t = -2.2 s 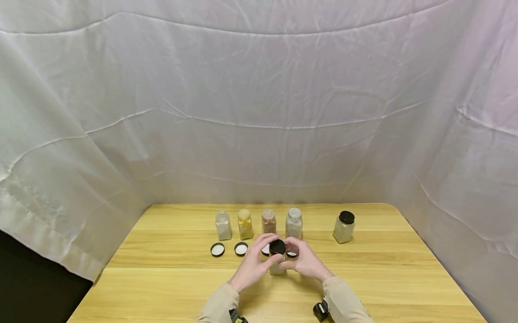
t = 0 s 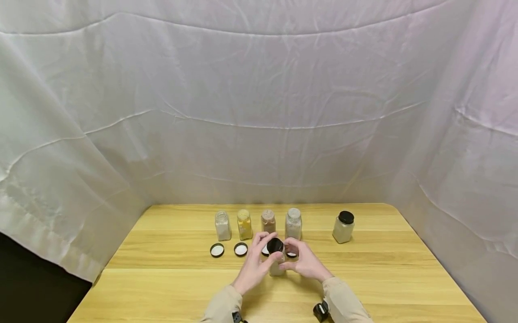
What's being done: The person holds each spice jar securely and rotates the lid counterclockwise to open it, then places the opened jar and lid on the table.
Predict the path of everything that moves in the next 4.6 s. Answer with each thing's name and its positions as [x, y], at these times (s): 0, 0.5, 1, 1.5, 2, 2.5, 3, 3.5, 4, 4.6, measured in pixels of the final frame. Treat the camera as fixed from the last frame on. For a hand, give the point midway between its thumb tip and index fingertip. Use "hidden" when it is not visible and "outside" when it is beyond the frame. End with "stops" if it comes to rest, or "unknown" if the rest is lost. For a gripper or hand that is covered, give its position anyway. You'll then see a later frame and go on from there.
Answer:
glass jar of gray-brown spice: [278, 262] [281, 262] [290, 263] [304, 260] [314, 247] [316, 232] [314, 225] stops
black screw lid with white liner: [275, 246] [270, 246] [272, 248] [276, 253] [285, 260] [296, 264] [303, 260] [313, 253] stops
left hand: [281, 243] [277, 244] [279, 248] [283, 253] [292, 260] [301, 263] [307, 258] [313, 245] stops
right hand: [278, 257] [281, 259] [291, 260] [306, 256] [317, 241] [320, 227] [320, 220] [328, 221] [354, 219] [355, 215]

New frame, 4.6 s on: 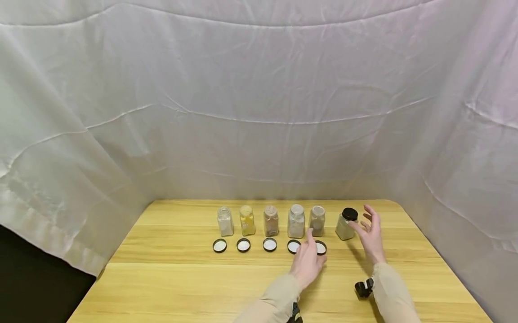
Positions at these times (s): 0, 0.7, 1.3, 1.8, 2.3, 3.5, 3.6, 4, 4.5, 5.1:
glass jar of pale beige spice: [346, 226] [346, 226] [347, 227] [350, 236] [351, 250] [310, 262] [304, 262] [293, 260] [288, 259] [285, 260]
black screw lid: [350, 214] [350, 214] [350, 214] [354, 223] [355, 237] [312, 248] [306, 248] [293, 246] [289, 246] [286, 247]
left hand: [319, 241] [306, 249] [302, 251] [300, 254] [297, 253] [286, 241] [286, 241] [281, 238] [287, 238] [293, 243]
right hand: [359, 212] [351, 215] [347, 217] [350, 225] [350, 237] [305, 249] [300, 249] [288, 248] [287, 254] [284, 254]

